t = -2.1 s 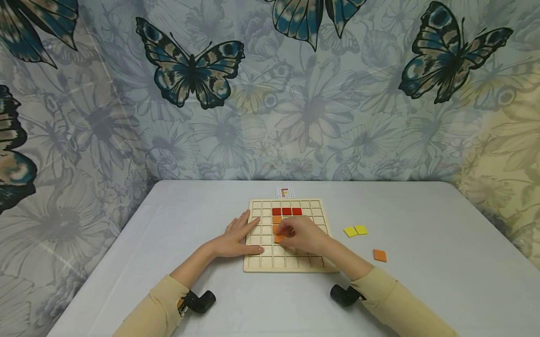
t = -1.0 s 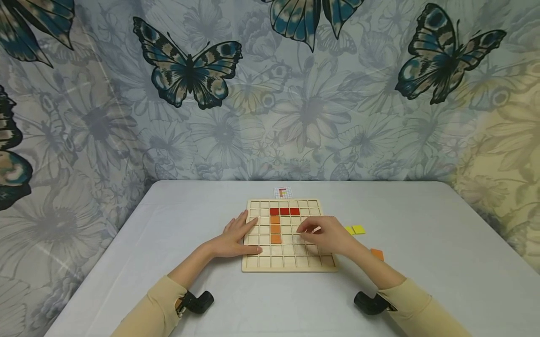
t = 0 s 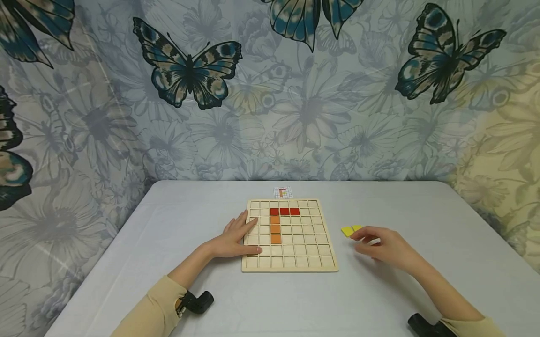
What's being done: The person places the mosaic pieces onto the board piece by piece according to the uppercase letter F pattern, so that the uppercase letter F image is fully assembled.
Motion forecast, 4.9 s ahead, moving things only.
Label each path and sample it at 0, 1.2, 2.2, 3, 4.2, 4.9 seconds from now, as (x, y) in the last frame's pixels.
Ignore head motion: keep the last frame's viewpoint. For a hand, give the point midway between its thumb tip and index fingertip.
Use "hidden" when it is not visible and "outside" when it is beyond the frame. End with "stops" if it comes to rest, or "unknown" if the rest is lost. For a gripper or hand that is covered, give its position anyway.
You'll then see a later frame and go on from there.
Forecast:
orange square tile: hidden (364, 252) (353, 251) (311, 248) (277, 249) (276, 250)
right hand: (361, 244) (372, 253) (362, 252) (320, 249) (284, 252) (288, 250)

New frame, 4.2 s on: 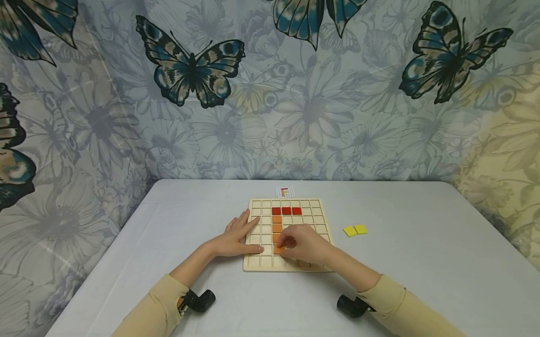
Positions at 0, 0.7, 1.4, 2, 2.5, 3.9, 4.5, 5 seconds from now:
yellow square tile: (350, 231) (350, 231) (350, 231) (350, 231) (346, 231) (313, 230) (299, 229) (292, 229)
right hand: (286, 252) (290, 250) (330, 236) (357, 233) (355, 232) (322, 232) (308, 232) (301, 231)

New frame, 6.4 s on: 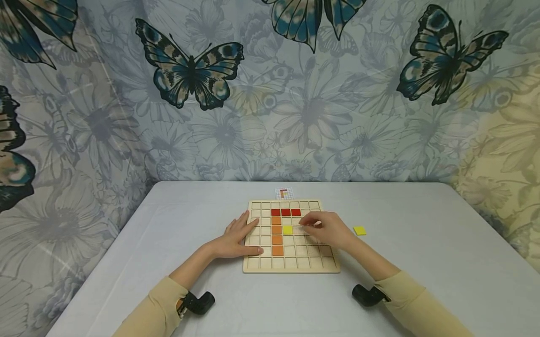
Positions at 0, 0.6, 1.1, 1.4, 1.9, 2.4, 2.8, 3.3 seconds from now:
yellow square tile: (360, 230) (360, 230) (359, 231) (351, 231) (350, 231) (344, 232) (333, 231) (317, 231)
right hand: (310, 227) (351, 227) (364, 234) (358, 233) (359, 232) (353, 232) (341, 232) (326, 233)

